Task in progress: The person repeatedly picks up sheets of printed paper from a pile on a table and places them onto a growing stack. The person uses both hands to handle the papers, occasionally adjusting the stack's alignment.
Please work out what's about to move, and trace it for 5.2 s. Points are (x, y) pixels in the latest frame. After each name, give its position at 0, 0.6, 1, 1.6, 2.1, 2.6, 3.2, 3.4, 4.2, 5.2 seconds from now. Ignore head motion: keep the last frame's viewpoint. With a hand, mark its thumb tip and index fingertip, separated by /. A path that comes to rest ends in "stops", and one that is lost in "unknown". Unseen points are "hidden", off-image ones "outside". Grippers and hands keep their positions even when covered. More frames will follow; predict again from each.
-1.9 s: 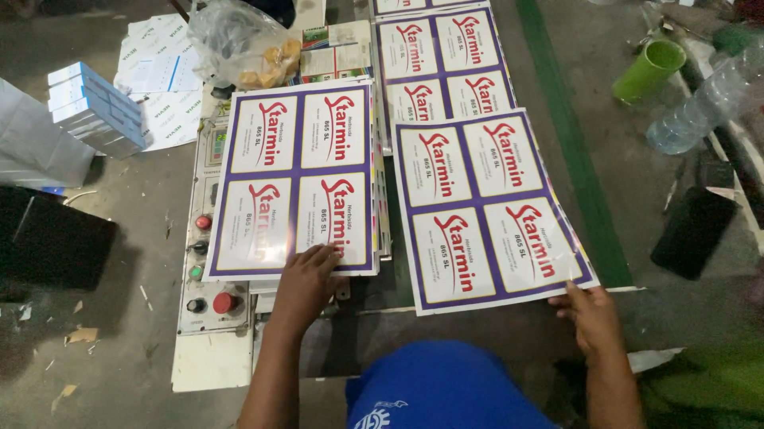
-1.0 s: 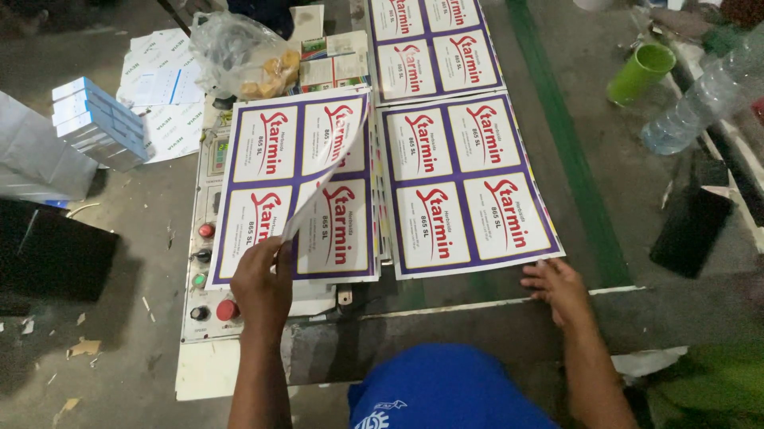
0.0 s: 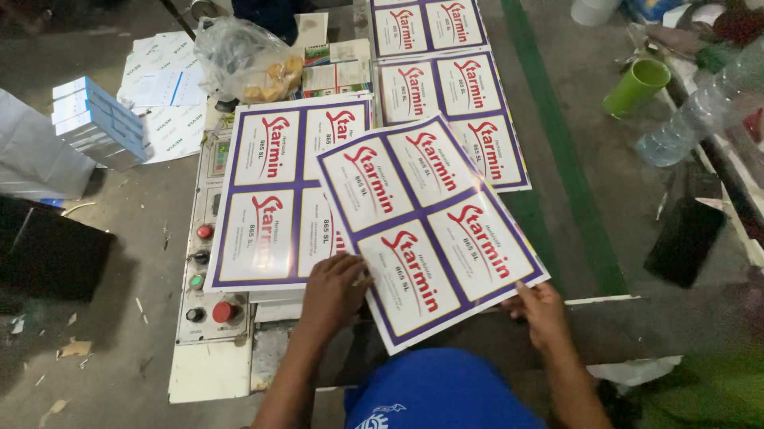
Starmin label sheet: (426, 224) (500, 230) (481, 220) (425, 93) stops
Starmin label sheet: (296, 188) (305, 183) (309, 183) (332, 211) (394, 232) (480, 222) (477, 233) (471, 218) (440, 82) (440, 82)
Starmin label sheet: hidden hidden hidden hidden (284, 190) (293, 185) (291, 162) (306, 170) (364, 214) (491, 228)
Starmin label sheet: hidden hidden hidden hidden hidden hidden hidden hidden (273, 188) (304, 178)
left hand: (367, 283)/(365, 265) (329, 251)/(327, 247) (343, 257)/(341, 252) (394, 282)/(393, 276) (416, 294)/(414, 277) (349, 279)/(347, 263) (341, 238)/(339, 234) (353, 241)/(351, 239) (449, 292)/(447, 279) (326, 237)/(322, 233)
right hand: (519, 284)/(514, 281) (575, 314)/(572, 307) (548, 302)/(546, 294) (506, 285)/(502, 276) (484, 290)/(478, 286) (562, 294)/(559, 289) (556, 313)/(554, 304) (543, 292)/(542, 285) (462, 275)/(450, 274) (572, 316)/(569, 308)

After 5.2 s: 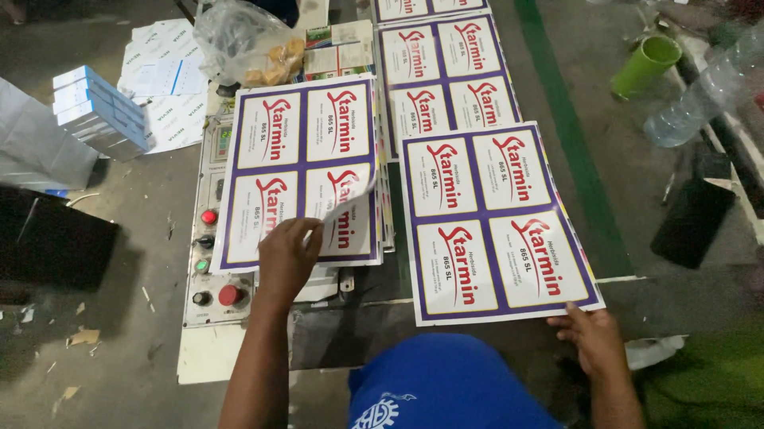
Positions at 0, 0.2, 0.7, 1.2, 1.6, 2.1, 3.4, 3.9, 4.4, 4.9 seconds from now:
Starmin label sheet: (492, 219) (487, 222) (475, 202) (442, 161) (442, 161) (442, 161) (442, 161) (442, 161) (442, 161) hidden
Starmin label sheet: (301, 172) (291, 165) (304, 170) (306, 154) (326, 205) (362, 223) (465, 183) (465, 150) stops
Starmin label sheet: hidden hidden hidden (232, 190) (232, 190) (232, 190) (299, 192) (366, 224) (457, 220) (434, 25)
Starmin label sheet: hidden hidden hidden hidden hidden hidden hidden (273, 177) (297, 178) (493, 228)
left hand: (324, 231)/(320, 228) (333, 224)/(326, 225) (333, 235)/(330, 234) (269, 213)/(266, 211) (413, 284)/(405, 263) (394, 304)/(395, 287) (336, 248)/(332, 245) (444, 300)/(442, 286) (357, 275)/(348, 242) (330, 246)/(331, 244)
right hand: (570, 306)/(567, 298) (566, 306)/(562, 300) (545, 279)/(543, 275) (539, 281)/(536, 270) (427, 276)/(418, 262) (458, 296)/(453, 292) (529, 254)/(523, 258) (452, 278)/(438, 294) (545, 293)/(539, 289) (574, 315)/(570, 308)

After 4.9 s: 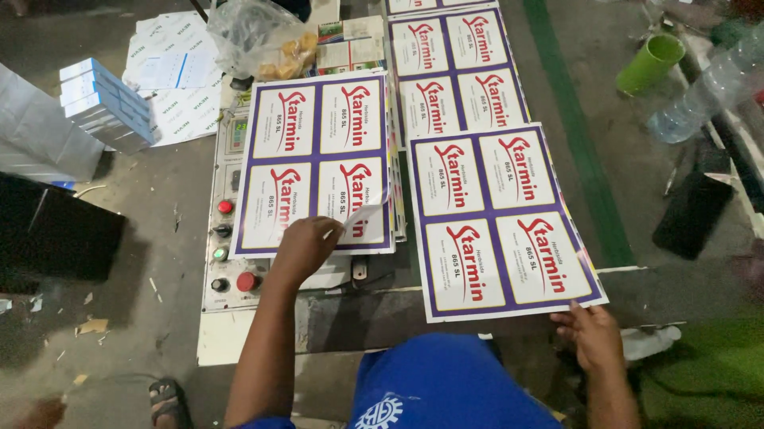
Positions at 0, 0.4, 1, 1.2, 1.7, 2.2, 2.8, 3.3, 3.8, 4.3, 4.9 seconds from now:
Starmin label sheet: (499, 216) (488, 207) (477, 153) (477, 153) (477, 153) (477, 153) (477, 153) (477, 153) (477, 153) (477, 153) hidden
Starmin label sheet: (315, 162) (309, 150) (350, 180) (376, 204) (449, 204) (508, 211) (487, 204) (439, 24) stops
Starmin label sheet: hidden hidden (271, 162) (271, 162) (271, 162) (327, 155) (325, 156) (326, 179) (391, 206) (486, 208) (492, 214)
Starmin label sheet: hidden hidden hidden hidden hidden hidden hidden (251, 168) (251, 168) (314, 158) (303, 138)
left hand: (339, 232)/(339, 230) (348, 228)/(346, 226) (403, 259)/(400, 254) (446, 280)/(442, 275) (370, 249)/(363, 229) (350, 229)/(349, 228) (359, 234)/(355, 232) (388, 256)/(385, 253) (421, 272)/(418, 256) (360, 254)/(356, 233) (336, 216)/(334, 211)
right hand: (574, 304)/(570, 296) (556, 293)/(552, 287) (521, 266)/(518, 257) (469, 280)/(455, 271) (533, 282)/(528, 277) (576, 302)/(571, 297) (560, 293)/(556, 288) (530, 273)/(526, 266) (481, 277)/(474, 274) (564, 292)/(559, 285) (571, 308)/(567, 302)

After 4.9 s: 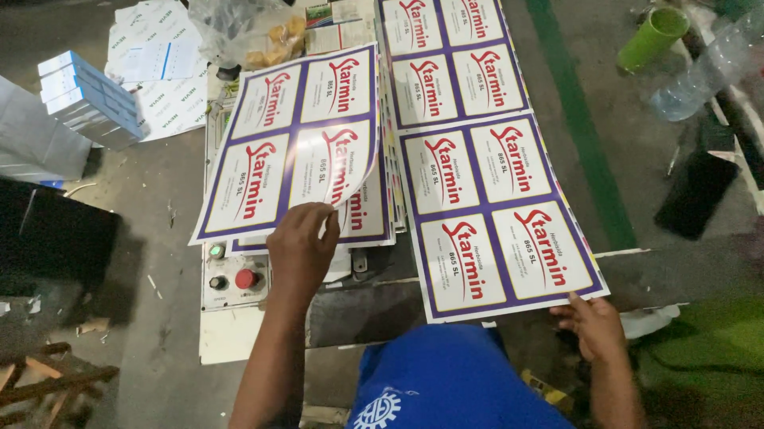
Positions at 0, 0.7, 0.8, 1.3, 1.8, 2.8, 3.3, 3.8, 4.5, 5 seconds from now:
Starmin label sheet: (494, 212) (434, 21) (434, 21) (434, 21) (434, 21) (434, 21) (434, 21) (434, 21) hidden hidden
Starmin label sheet: (294, 137) (320, 167) (332, 178) (388, 208) (479, 208) (478, 194) (457, 141) stops
Starmin label sheet: hidden hidden (250, 169) (250, 169) (300, 157) (312, 162) (333, 191) (396, 203) (501, 210) (493, 207)
Starmin label sheet: hidden hidden hidden hidden hidden hidden (260, 167) (260, 167) (309, 155) (312, 151)
left hand: (333, 215)/(330, 211) (368, 241)/(365, 238) (390, 255)/(388, 251) (434, 276)/(431, 262) (357, 253)/(353, 228) (360, 231)/(355, 231) (409, 265)/(406, 260) (406, 259)/(403, 249) (350, 236)/(348, 234) (325, 207)/(318, 209)
right hand: (572, 296)/(568, 291) (554, 260)/(552, 250) (537, 268)/(533, 258) (484, 274)/(477, 270) (566, 278)/(560, 274) (555, 271)/(550, 265) (506, 275)/(501, 265) (492, 272)/(486, 268) (582, 293)/(576, 289) (566, 294)/(560, 289)

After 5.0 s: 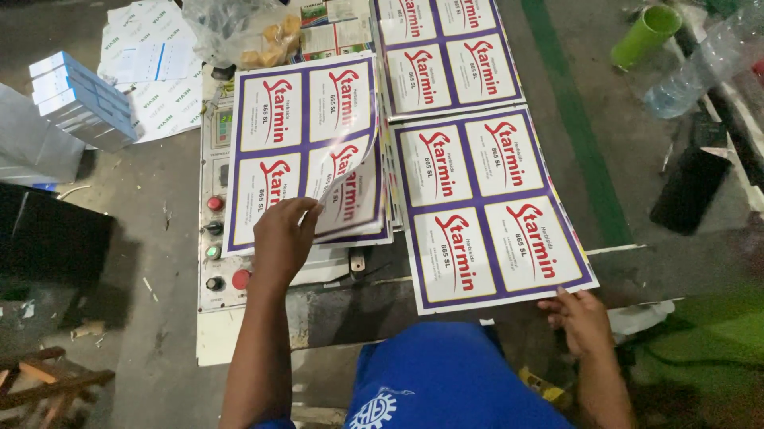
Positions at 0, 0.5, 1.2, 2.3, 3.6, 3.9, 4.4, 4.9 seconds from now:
Starmin label sheet: (487, 204) (428, 34) (428, 34) (428, 34) (428, 34) hidden hidden hidden
Starmin label sheet: (306, 150) (281, 152) (389, 206) (492, 212) (450, 106) stops
Starmin label sheet: hidden hidden (282, 157) (295, 147) (371, 204) (446, 193) (502, 205) (479, 197)
Starmin label sheet: hidden hidden hidden hidden (281, 154) (281, 154) (302, 150) (302, 145)
left hand: (321, 207)/(314, 208) (319, 217)/(315, 216) (413, 265)/(410, 255) (314, 206)/(307, 208) (442, 288)/(442, 274) (370, 246)/(363, 229) (342, 230)/(338, 233) (342, 221)/(336, 221)
right hand: (562, 291)/(557, 287) (549, 257)/(548, 250) (488, 268)/(482, 265) (573, 292)/(568, 287) (471, 271)/(465, 270) (528, 270)/(523, 267) (576, 293)/(572, 287) (550, 284)/(546, 279)

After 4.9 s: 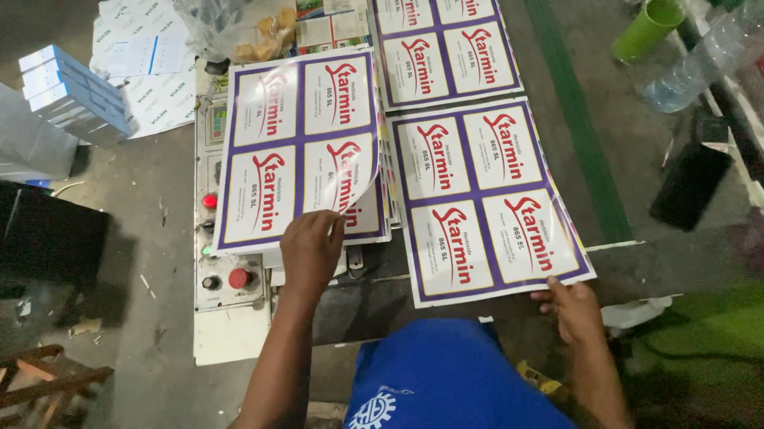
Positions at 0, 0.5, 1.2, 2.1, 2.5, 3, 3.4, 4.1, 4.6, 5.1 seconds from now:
Starmin label sheet: (482, 197) (448, 26) (448, 26) (448, 26) (448, 26) (448, 26) (448, 26) hidden hidden hidden
Starmin label sheet: (301, 145) (304, 165) (414, 198) (499, 205) (492, 191) (472, 139) stops
Starmin label sheet: hidden hidden (288, 154) (298, 139) (340, 151) (366, 182) (402, 193) (494, 203) (490, 209) (474, 175)
Starmin label sheet: hidden hidden hidden hidden (266, 160) (266, 160) (266, 160) (298, 155) (308, 153) (303, 159)
left hand: (342, 219)/(336, 219) (369, 243)/(367, 239) (383, 246)/(382, 237) (349, 214)/(347, 212) (368, 226)/(366, 223) (425, 267)/(425, 261) (433, 267)/(429, 252) (353, 236)/(352, 227) (326, 203)/(315, 207) (321, 206)/(315, 206)
right hand: (551, 280)/(547, 275) (540, 260)/(539, 251) (508, 265)/(502, 262) (578, 287)/(573, 280) (554, 267)/(549, 262) (500, 269)/(493, 259) (489, 268)/(481, 263) (580, 283)/(575, 275) (577, 289)/(573, 282) (554, 249)/(550, 245)

